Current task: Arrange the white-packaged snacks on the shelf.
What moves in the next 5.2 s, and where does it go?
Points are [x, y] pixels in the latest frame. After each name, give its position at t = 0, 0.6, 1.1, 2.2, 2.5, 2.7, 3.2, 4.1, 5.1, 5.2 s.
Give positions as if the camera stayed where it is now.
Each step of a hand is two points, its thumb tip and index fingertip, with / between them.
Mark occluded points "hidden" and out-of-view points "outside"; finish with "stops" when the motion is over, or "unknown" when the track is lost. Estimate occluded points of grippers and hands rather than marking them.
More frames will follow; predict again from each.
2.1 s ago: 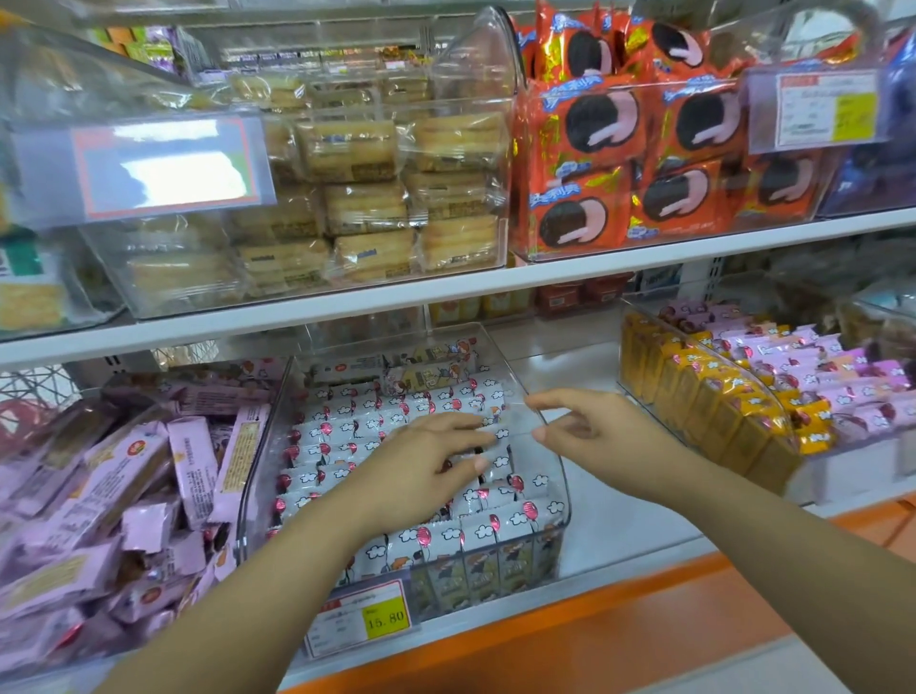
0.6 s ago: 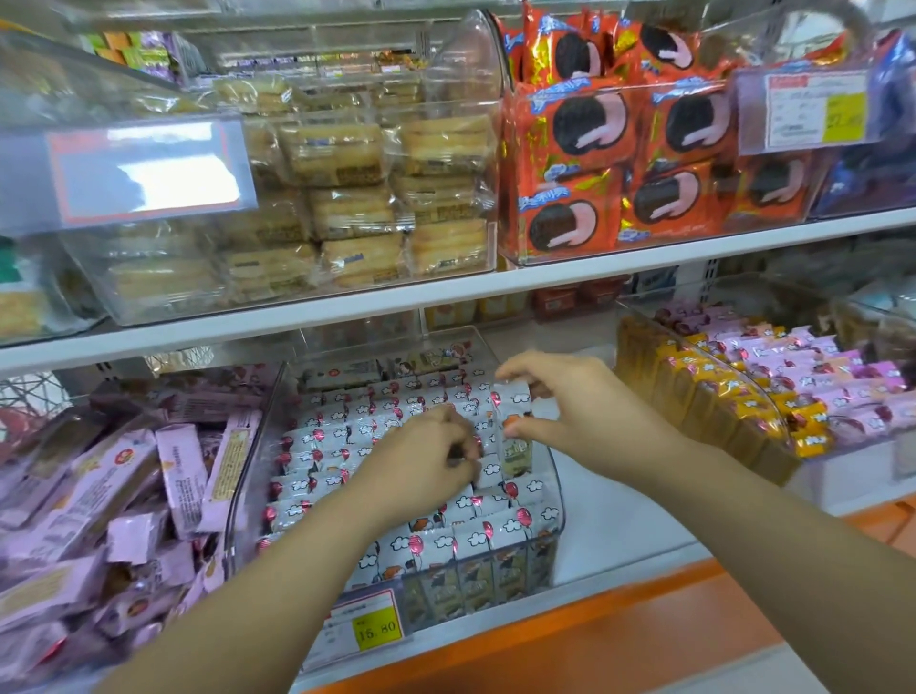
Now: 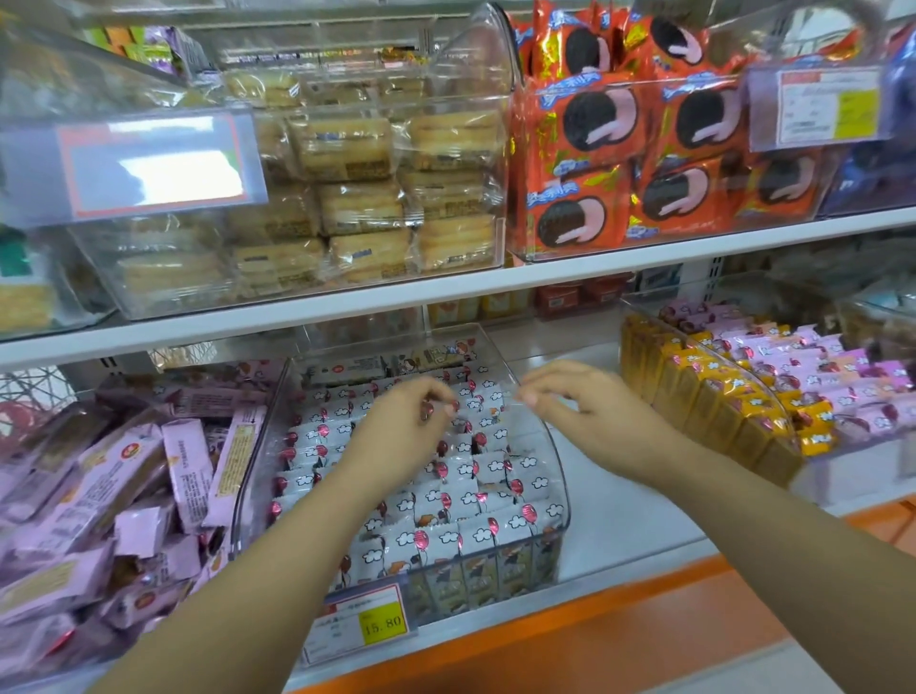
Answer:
white snack packet: [434, 355] [445, 355] [498, 360] hidden hidden hidden hidden hidden hidden hidden
white snack packet: [345, 372] [345, 372] [345, 372] [345, 372] [358, 367] [363, 367] [420, 352] [499, 361] [499, 388] [496, 397]
left hand: [452, 400]/[458, 398] [422, 360]/[416, 345] [486, 394]/[472, 368] [445, 413]/[458, 399] [358, 383]/[351, 349] [343, 386]/[346, 349] [432, 363]/[424, 356] [484, 390]/[485, 358] [502, 389]/[499, 381] [499, 403]/[498, 401]
right hand: [522, 390]/[509, 398] [526, 396]/[512, 392] [512, 358]/[518, 327] [501, 422]/[532, 460] [510, 388]/[495, 383] [509, 391]/[495, 385] [511, 378]/[505, 342] [534, 339]/[546, 332] [509, 389]/[493, 366] [513, 388]/[492, 375]

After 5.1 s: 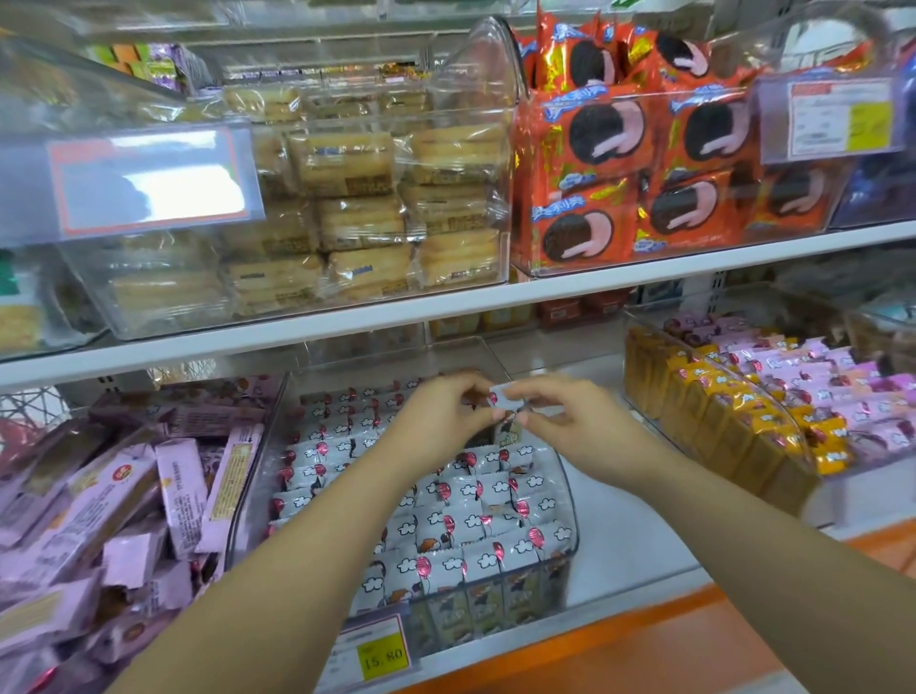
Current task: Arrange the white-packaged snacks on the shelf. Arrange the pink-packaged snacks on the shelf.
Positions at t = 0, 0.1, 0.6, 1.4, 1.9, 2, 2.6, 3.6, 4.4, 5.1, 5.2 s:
clear bin of white snacks: [422, 504] [422, 504] [422, 504] [409, 515] [600, 457] stops
clear bin of pink snacks: [122, 544] [122, 544] [122, 544] [122, 544] [122, 544] [132, 578] [240, 556] [333, 531] stops
pink snack packet: [40, 615] [40, 615] [40, 615] [40, 615] [40, 615] [40, 615] [40, 615] [319, 526] [382, 483] [495, 466] [476, 468]
pink snack packet: hidden hidden hidden hidden [34, 672] [34, 672] [34, 672] [248, 590] [326, 538] [311, 489] [323, 483]
left hand: [506, 406]/[503, 398] [503, 421]/[502, 418] [521, 476]/[512, 427] [349, 502]/[367, 462] outside outside [114, 581]/[107, 525] [202, 648]/[235, 564] [318, 560]/[307, 512] [304, 512]/[288, 482] [314, 506]/[297, 472]
right hand: [514, 406]/[497, 382] [518, 405]/[496, 392] [531, 413]/[515, 391] [392, 491]/[374, 460] [198, 562]/[200, 514] [203, 562]/[202, 518] [361, 516]/[348, 502] [370, 523]/[361, 475] [429, 462]/[434, 431] [529, 445]/[536, 432] [505, 470]/[514, 471]

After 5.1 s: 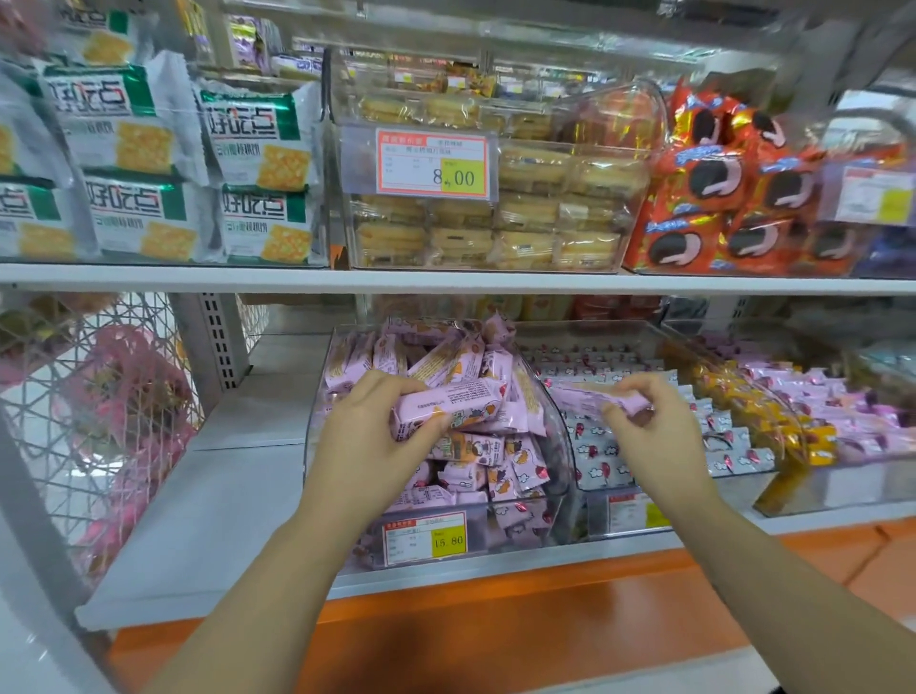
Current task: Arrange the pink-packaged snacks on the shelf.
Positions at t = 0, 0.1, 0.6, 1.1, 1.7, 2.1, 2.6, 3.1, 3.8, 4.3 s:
pink snack packet: [595, 401] [572, 405] [566, 398] [560, 392] [566, 403] [563, 402] [543, 375] [546, 377] [420, 334] hidden
pink snack packet: [449, 401] [456, 399] [520, 409] [574, 387] [573, 398] [567, 396] [549, 374] [553, 372] [424, 327] [410, 346]
left hand: [446, 415]/[430, 394] [451, 413]/[434, 389] [491, 424]/[488, 377] [430, 412]/[438, 395] [412, 407]/[420, 392] [413, 407]/[422, 393] [401, 401]/[412, 386] [393, 394]/[403, 382] [389, 393]/[390, 351] [382, 377]/[383, 345]
right hand: [603, 400]/[610, 390] [579, 417]/[587, 419] [539, 428]/[536, 397] [568, 410]/[563, 380] [570, 438]/[554, 373] [569, 400]/[565, 367] [548, 370]/[548, 355] [565, 390]/[564, 368] [429, 346]/[433, 317] [414, 362]/[403, 335]

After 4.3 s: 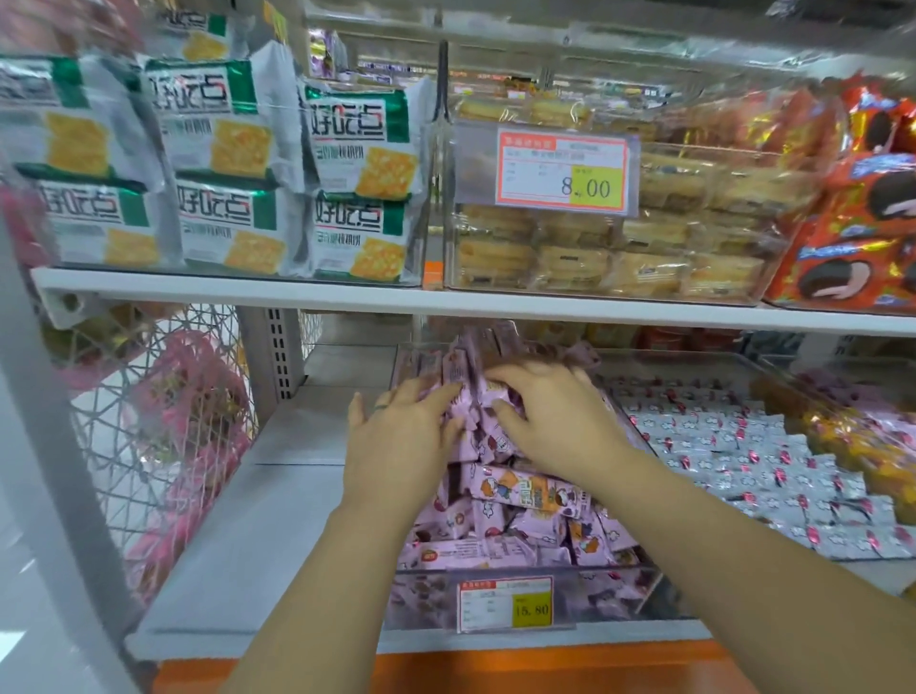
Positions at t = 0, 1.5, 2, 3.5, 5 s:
pink snack packet: hidden [389, 463] [320, 510] [334, 520] [297, 529]
pink snack packet: hidden hidden hidden [381, 520] [342, 527]
left hand: [456, 407]/[457, 370] [402, 457]/[400, 407] [335, 458]/[336, 431] [383, 499]/[381, 442] [350, 507]/[332, 476]
right hand: [493, 393]/[480, 361] [389, 492]/[383, 475] [400, 633]/[382, 537] [387, 454]/[401, 459] [426, 670]/[417, 596]

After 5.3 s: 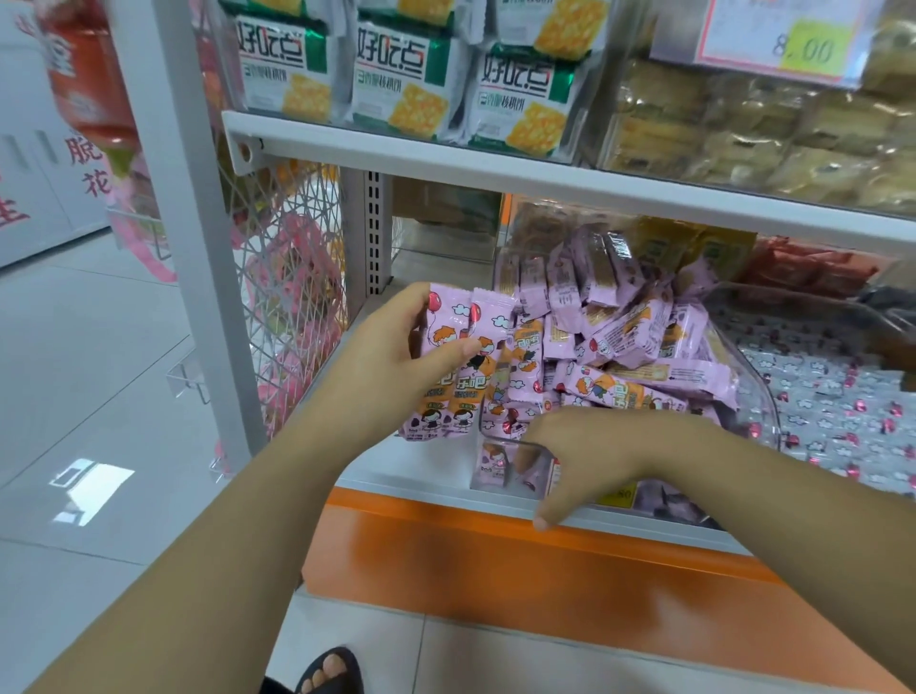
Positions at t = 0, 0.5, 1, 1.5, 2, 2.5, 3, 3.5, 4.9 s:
pink snack packet: [437, 361] [446, 349] [446, 339] [432, 337] [434, 341] [491, 302] [528, 369] [515, 401] [506, 438]
pink snack packet: [478, 362] [487, 350] [487, 337] [475, 332] [476, 338] [539, 300] [571, 378] [558, 403] [535, 440]
left hand: [494, 337]/[472, 314] [484, 326]/[483, 290] [497, 311]/[456, 295] [479, 305]/[443, 294] [480, 311]/[449, 298] [533, 282]/[525, 251] [584, 362]/[547, 342] [545, 396]/[520, 351] [537, 413]/[552, 390]
right hand: [523, 518]/[509, 463] [532, 504]/[544, 461] [578, 464]/[563, 429] [504, 500]/[482, 451] [486, 509]/[479, 431] [543, 359]/[540, 296] [550, 379]/[561, 329] [547, 396]/[554, 348] [583, 433]/[573, 416]

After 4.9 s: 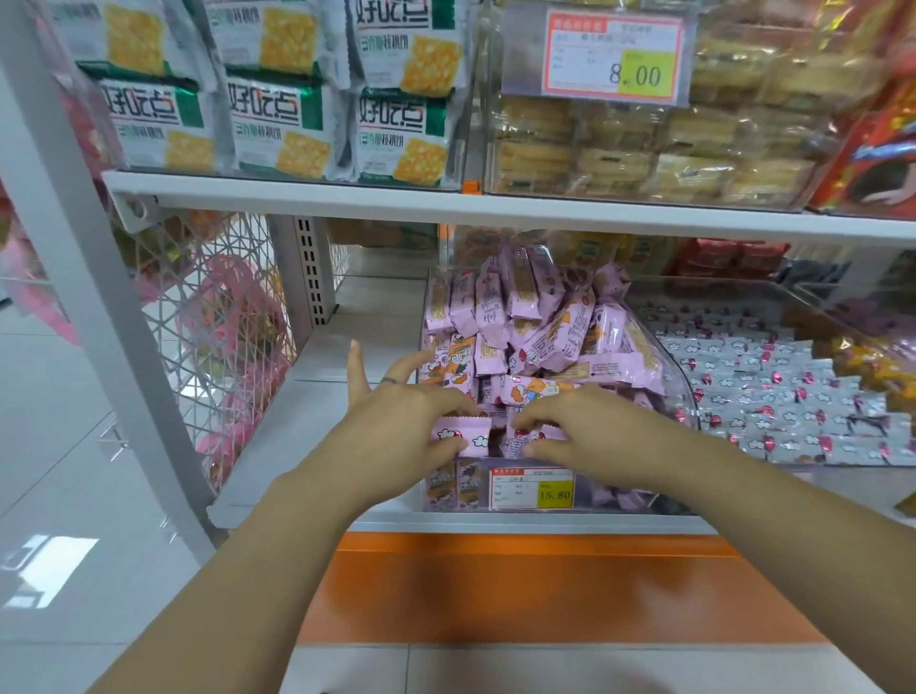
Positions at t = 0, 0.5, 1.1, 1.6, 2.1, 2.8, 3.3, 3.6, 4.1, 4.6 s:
pink snack packet: [472, 455] [471, 454] [471, 451] [471, 452] [468, 450] [476, 457] [502, 442] stops
pink snack packet: [535, 439] [532, 408] [511, 414] [509, 421] [534, 418] [509, 434] hidden hidden hidden hidden
pink snack packet: hidden hidden hidden hidden hidden hidden hidden [597, 440] [642, 402] [546, 352]
left hand: [471, 429]/[484, 403] [468, 428]/[478, 403] [474, 425]/[482, 397] [468, 419]/[467, 412] [468, 420]/[479, 404] [515, 414]/[523, 392] [506, 419]/[508, 415] [501, 421]/[502, 419] [501, 424]/[501, 424] [491, 431]/[496, 429]
right hand: [518, 442]/[510, 425] [524, 389]/[520, 361] [501, 403]/[502, 362] [490, 421]/[489, 386] [520, 412]/[501, 381] [494, 438]/[516, 452] [574, 443]/[541, 435] [576, 446]/[561, 433] [664, 363]/[669, 347] [577, 314]/[578, 305]

